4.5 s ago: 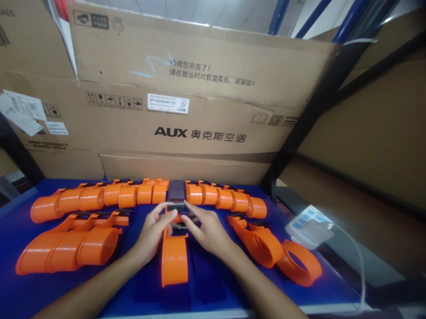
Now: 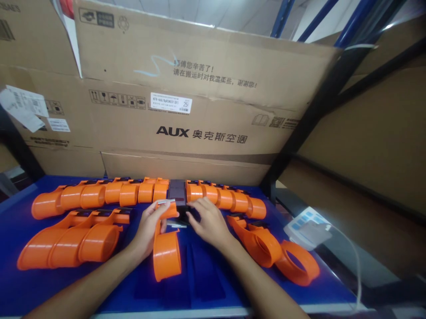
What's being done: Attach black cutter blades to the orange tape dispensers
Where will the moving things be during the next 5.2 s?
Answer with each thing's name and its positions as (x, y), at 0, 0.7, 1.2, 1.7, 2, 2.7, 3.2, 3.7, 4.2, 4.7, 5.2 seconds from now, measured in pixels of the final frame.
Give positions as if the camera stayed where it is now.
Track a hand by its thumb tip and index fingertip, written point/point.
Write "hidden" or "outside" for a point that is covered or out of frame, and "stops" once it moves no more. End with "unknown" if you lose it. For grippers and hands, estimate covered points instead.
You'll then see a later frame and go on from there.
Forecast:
orange tape dispenser: (166, 248) (168, 249) (169, 259) (165, 251) (162, 247) (167, 257) (165, 242) (173, 231) (135, 234) (134, 231) (134, 231)
orange tape dispenser: (100, 240) (100, 240) (100, 240) (100, 240) (100, 240) (100, 240) (100, 240) (100, 240) (100, 240) (101, 244) (92, 234)
black blade cover: (122, 212) (122, 212) (122, 212) (122, 212) (122, 212) (122, 212) (122, 212) (122, 212) (121, 208) (120, 204) (119, 200)
thin metal cutter blade: (166, 202) (170, 204) (175, 209) (185, 204) (192, 207) hidden hidden hidden hidden hidden hidden
left hand: (170, 202)/(172, 206) (172, 205)/(174, 206) (180, 211)/(178, 209) (173, 204)/(171, 205) (169, 201)/(168, 206) (177, 209)/(176, 208) (169, 199)/(166, 200) (178, 256)/(181, 202) (122, 249)/(151, 222) (99, 262)/(127, 216) (78, 250)/(109, 215)
right hand: (190, 212)/(187, 206) (188, 210)/(185, 208) (182, 210)/(180, 209) (195, 202)/(194, 205) (199, 206)/(198, 209) (188, 210)/(185, 207) (180, 236)/(177, 210) (180, 263)/(178, 210) (192, 222)/(186, 203) (194, 220)/(186, 206) (200, 216)/(190, 210)

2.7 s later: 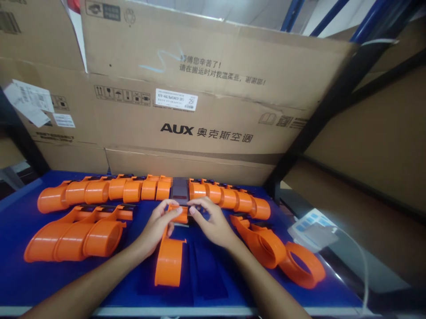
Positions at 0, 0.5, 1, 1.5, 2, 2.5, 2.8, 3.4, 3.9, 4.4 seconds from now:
orange tape dispenser: (170, 253) (168, 239) (177, 229) (139, 230) (136, 227) stops
orange tape dispenser: (104, 236) (104, 236) (104, 236) (104, 236) (105, 239) (96, 229) (102, 215) (190, 230) (190, 237) (176, 241)
black blade cover: (126, 207) (126, 207) (126, 207) (125, 204) (123, 200) (122, 196) (135, 170) (198, 188) (188, 192) (184, 198)
left hand: (180, 207)/(178, 205) (172, 196)/(169, 197) (181, 253)/(185, 199) (125, 244)/(154, 218) (102, 257)/(131, 212) (82, 244)/(113, 211) (88, 226)/(117, 200) (180, 259)/(204, 221) (186, 199)/(190, 195) (181, 202)/(180, 199)
right hand: (192, 207)/(188, 204) (183, 233)/(180, 207) (183, 260)/(182, 208) (196, 220)/(190, 200) (198, 218)/(190, 204) (203, 214)/(194, 207) (199, 215)/(191, 210) (197, 199)/(194, 189) (194, 202)/(187, 196) (190, 217)/(190, 220)

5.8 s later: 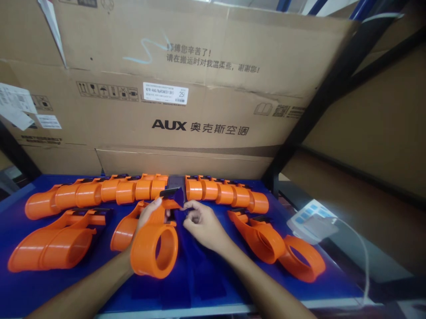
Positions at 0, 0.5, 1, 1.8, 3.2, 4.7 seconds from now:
orange tape dispenser: (154, 245) (158, 247) (160, 249) (171, 247) (172, 250) (171, 253)
black blade cover: (170, 192) hidden hidden (177, 199) (172, 202) (172, 204)
translucent blue plastic flap: (180, 200) (202, 243) (207, 255) hidden hidden hidden
right hand: (187, 220)/(182, 212) (205, 229)/(205, 229) (206, 227)/(206, 228) (184, 210)/(184, 202) (186, 217)/(180, 198) (184, 215)/(180, 202)

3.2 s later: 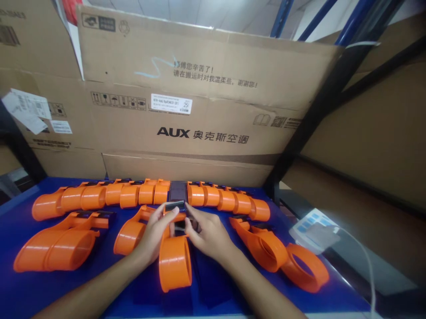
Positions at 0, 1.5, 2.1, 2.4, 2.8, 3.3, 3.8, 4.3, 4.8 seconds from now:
orange tape dispenser: (174, 255) (172, 258) (172, 261) (173, 261) (172, 261) (166, 260) (168, 259) stops
right hand: (188, 221)/(183, 203) (186, 220)/(182, 207) (187, 222)/(182, 207) (187, 221)/(180, 206) (186, 221)/(180, 207) (199, 205)/(197, 212) (196, 218)/(192, 217) (202, 219)/(195, 213) (186, 220)/(180, 208)

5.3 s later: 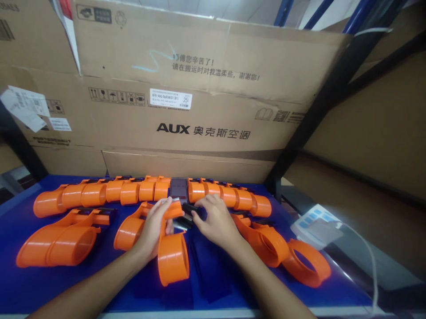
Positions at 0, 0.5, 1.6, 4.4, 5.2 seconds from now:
orange tape dispenser: (172, 251) (173, 253) (177, 252) (133, 229) (133, 230)
orange tape dispenser: (73, 244) (73, 244) (73, 244) (73, 244) (140, 238)
black blade cover: (103, 212) (103, 212) (103, 212) (103, 212) (158, 199)
thin metal cutter blade: (173, 200) (176, 202) (184, 200) hidden hidden
left hand: (172, 197)/(176, 208) (176, 200)/(175, 208) (182, 205)/(180, 201) (104, 252)/(120, 223) unknown
right hand: (195, 210)/(196, 209) (190, 212)/(190, 209) (194, 199)/(192, 203) (192, 215)/(184, 211) (193, 214)/(186, 209)

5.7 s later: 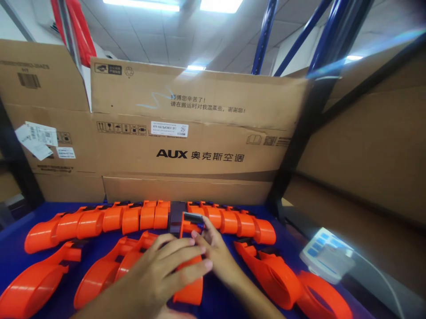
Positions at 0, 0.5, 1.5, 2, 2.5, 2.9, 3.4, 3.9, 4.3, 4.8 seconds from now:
orange tape dispenser: (190, 270) (186, 265) (186, 279) (176, 278) (167, 277) (174, 280) (188, 288) (184, 296) (179, 290) (183, 292)
black blade cover: (194, 218) (188, 217) (182, 225) (177, 222) (172, 219) (176, 221) (180, 231) (182, 232) (179, 229) (179, 231)
translucent blue plastic flap: hidden hidden (186, 244) (182, 229) (184, 229) hidden hidden hidden hidden hidden
left hand: (189, 309)/(207, 257) (181, 226)/(183, 221) (180, 231)/(180, 224) unknown
right hand: (194, 229)/(193, 213) (190, 229)/(188, 211) (193, 244)/(197, 251) (187, 252)/(186, 245) (182, 268)/(182, 264) (191, 237)/(190, 225) (191, 240)/(188, 227) (194, 243)/(188, 227) (194, 246)/(187, 221) (194, 251)/(185, 225)

